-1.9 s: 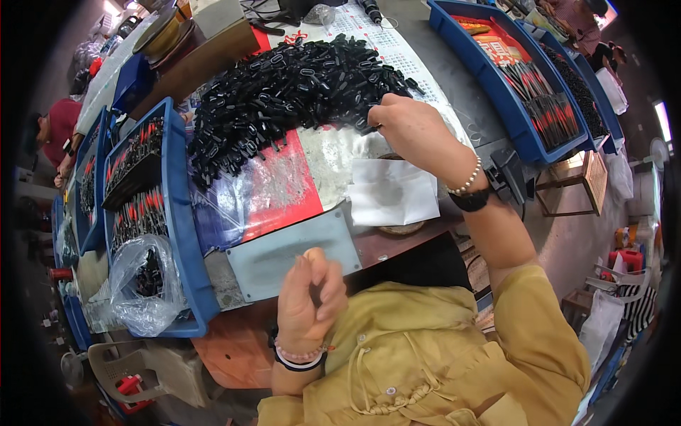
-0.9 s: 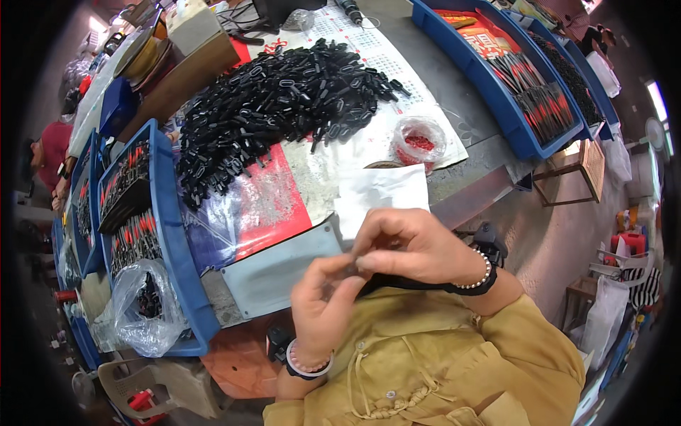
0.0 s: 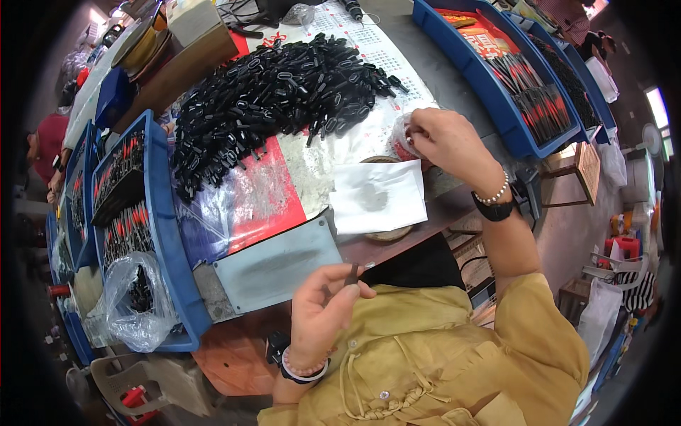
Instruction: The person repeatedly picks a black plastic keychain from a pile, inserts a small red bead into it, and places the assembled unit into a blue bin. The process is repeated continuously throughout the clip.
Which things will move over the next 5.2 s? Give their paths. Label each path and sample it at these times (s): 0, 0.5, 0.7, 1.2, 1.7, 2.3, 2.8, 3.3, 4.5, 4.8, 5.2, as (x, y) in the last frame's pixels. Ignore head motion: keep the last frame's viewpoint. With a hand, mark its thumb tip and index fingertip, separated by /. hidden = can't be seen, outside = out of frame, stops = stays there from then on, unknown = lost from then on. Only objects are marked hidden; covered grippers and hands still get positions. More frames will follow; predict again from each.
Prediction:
black plastic keychain piece: (352, 277) (363, 272) (375, 269) (370, 283) (378, 288) (373, 286) (365, 280) hidden hidden hidden hidden
black plastic keychain piece: hidden hidden hidden hidden hidden hidden hidden hidden (313, 186) (362, 250) (369, 267)
left hand: (351, 287)/(355, 269) (362, 282)/(367, 263) (378, 280)/(376, 263) (378, 295)/(368, 280) (387, 298)/(370, 278) (383, 299)/(362, 279) (372, 296)/(352, 282) (363, 277)/(358, 247) (303, 193)/(303, 203) (353, 251)/(351, 255) (375, 276)/(364, 242)
right hand: (419, 134)/(419, 133) (417, 163)/(412, 157) (380, 229)/(375, 226) (380, 270)/(374, 263) (385, 280)/(382, 272) (382, 290)/(383, 279) (380, 284)/(375, 279) (371, 268)/(362, 264) (392, 254)/(380, 236) (366, 250)/(351, 226) (376, 271)/(363, 262)

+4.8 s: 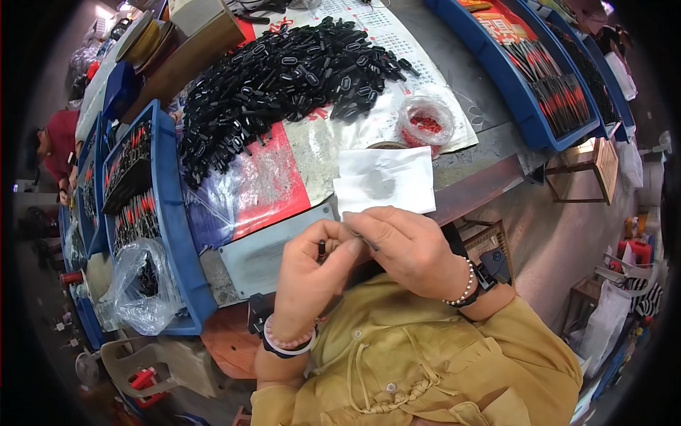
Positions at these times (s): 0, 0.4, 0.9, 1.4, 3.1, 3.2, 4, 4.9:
black plastic keychain piece: (364, 240) (371, 258) (347, 259) (360, 262) (366, 277) (366, 277) (371, 273) (368, 267)
left hand: (355, 241)/(354, 244) (377, 267)/(368, 232) (342, 266)/(362, 254) (350, 265)/(378, 258) (368, 285)/(356, 274) (368, 285)/(357, 275) (375, 285)/(363, 260) (363, 278)/(362, 258)
right hand: (369, 241)/(352, 215) (377, 263)/(364, 253) (441, 126)/(436, 118) (429, 122)/(434, 119) (383, 269)/(378, 259) (383, 270)/(378, 260) (373, 269)/(382, 263) (382, 270)/(378, 256)

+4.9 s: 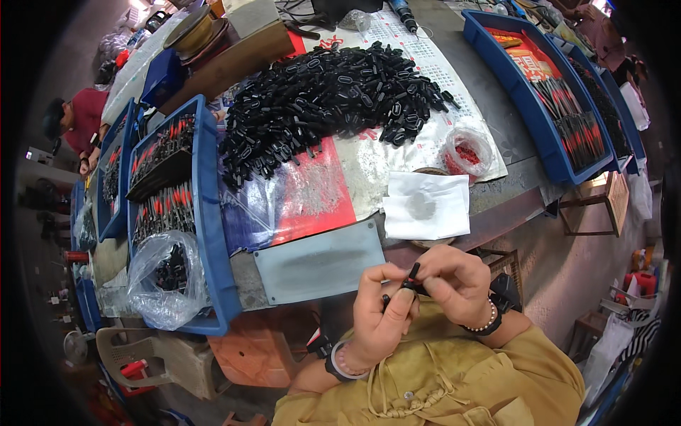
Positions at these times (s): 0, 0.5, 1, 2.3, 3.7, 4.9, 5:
black plastic keychain piece: (411, 280) (378, 277) (354, 187) hidden hidden hidden hidden
black plastic keychain piece: hidden hidden hidden (409, 249) (397, 269) (413, 273) (413, 273)
left hand: (405, 289)/(404, 271) (364, 243)/(397, 236) (348, 145)/(361, 154) (414, 255)/(401, 240) (387, 271)/(406, 268) (411, 282)/(424, 273) (411, 282)/(423, 274)
right hand: (423, 283)/(422, 269) (458, 242)/(448, 231) (473, 239)/(465, 234) (431, 245)/(424, 233) (470, 154)/(471, 152) (472, 232)/(463, 210) (474, 239)/(465, 221)

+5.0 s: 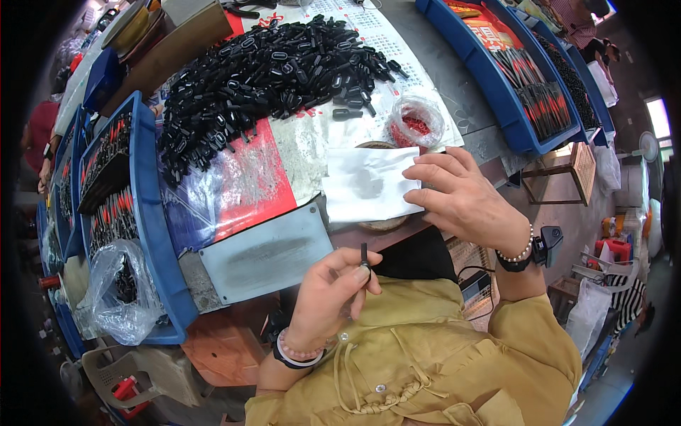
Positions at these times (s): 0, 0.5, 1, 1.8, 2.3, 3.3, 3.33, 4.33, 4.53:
white paper tissue: (371, 184) (367, 170) (370, 181) (373, 186) stops
black plastic keychain piece: (364, 259) (365, 270) (370, 270) (369, 271) (371, 274) (382, 262) (383, 263) (371, 270) (372, 275)
left hand: (363, 269)/(376, 259) (363, 281)/(376, 270) (367, 281)/(381, 271) (369, 281)/(377, 269) (369, 284)/(378, 272) (381, 274)/(386, 260) (382, 274)/(386, 262) (370, 281)/(374, 272) (371, 289)/(373, 274)
right hand: (430, 216)/(418, 198) (421, 159)/(416, 153) (422, 188)/(419, 175) (419, 127)/(418, 124) (419, 122)/(426, 118) (391, 224)/(385, 225) (389, 231)/(383, 233) (380, 251)/(373, 250) (380, 268)/(375, 255)

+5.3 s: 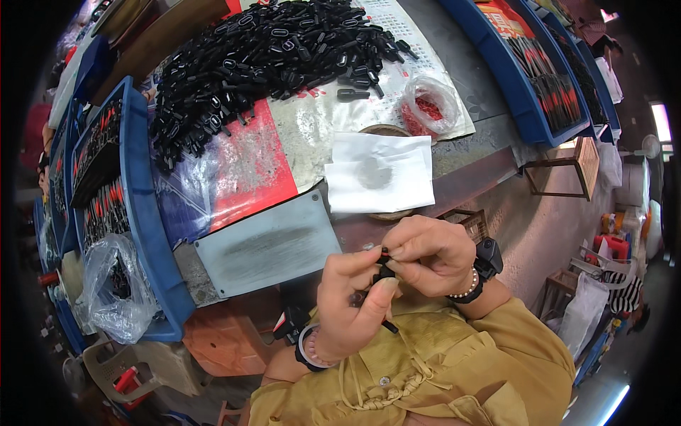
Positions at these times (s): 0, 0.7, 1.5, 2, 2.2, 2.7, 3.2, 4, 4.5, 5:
black plastic keychain piece: (384, 267) (382, 270) (284, 237) hidden hidden hidden hidden hidden hidden hidden
black plastic keychain piece: (350, 94) (350, 94) (350, 94) (340, 120) (336, 132) (322, 172) (361, 232) (389, 236) (399, 237) (402, 240)
left hand: (389, 285)/(374, 253) (380, 286)/(365, 272) (250, 188)/(277, 213) (347, 100)/(338, 88) (342, 101)/(331, 95) (320, 175)/(327, 174) (357, 241)/(363, 227) (386, 252)/(388, 233) (395, 253)/(398, 236) (397, 255)/(400, 238)
right hand: (393, 264)/(397, 255) (394, 277)/(395, 272) (409, 133)/(406, 129) (457, 109)/(452, 105) (434, 110)/(428, 104) (427, 103)/(432, 102) (443, 97)/(441, 91) (445, 100)/(439, 100) (454, 83)/(445, 86) (431, 128)/(426, 129)

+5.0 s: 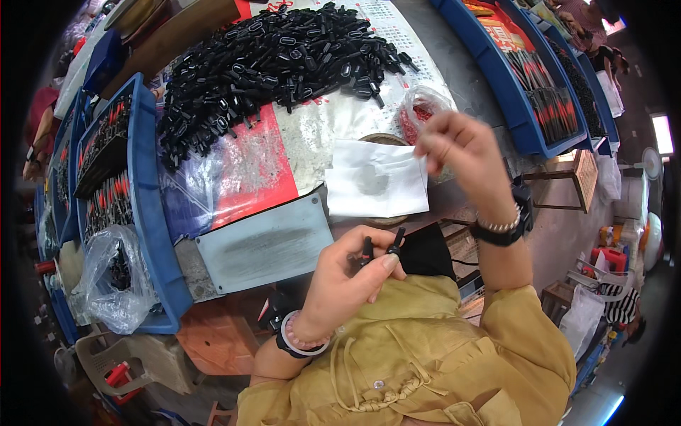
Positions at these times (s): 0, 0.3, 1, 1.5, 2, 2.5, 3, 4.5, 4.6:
black plastic keychain piece: (396, 244) (388, 246) (382, 261) (384, 264) (387, 261) (383, 258) (382, 262) (114, 262) (114, 257)
left hand: (391, 258)/(395, 242) (388, 262)/(389, 245) (381, 275)/(381, 258) (385, 277)/(380, 262) (388, 273)/(382, 245) (385, 273)/(371, 256) (380, 274)/(370, 258) (119, 251)/(112, 243) (121, 251)/(112, 241)
right hand: (428, 138)/(423, 139) (399, 202)/(392, 195) (399, 244)/(386, 237) (395, 256)/(390, 245) (399, 256)/(405, 245) (394, 260)/(397, 250) (400, 260)/(394, 255) (369, 218)/(356, 219) (370, 205)/(358, 208)

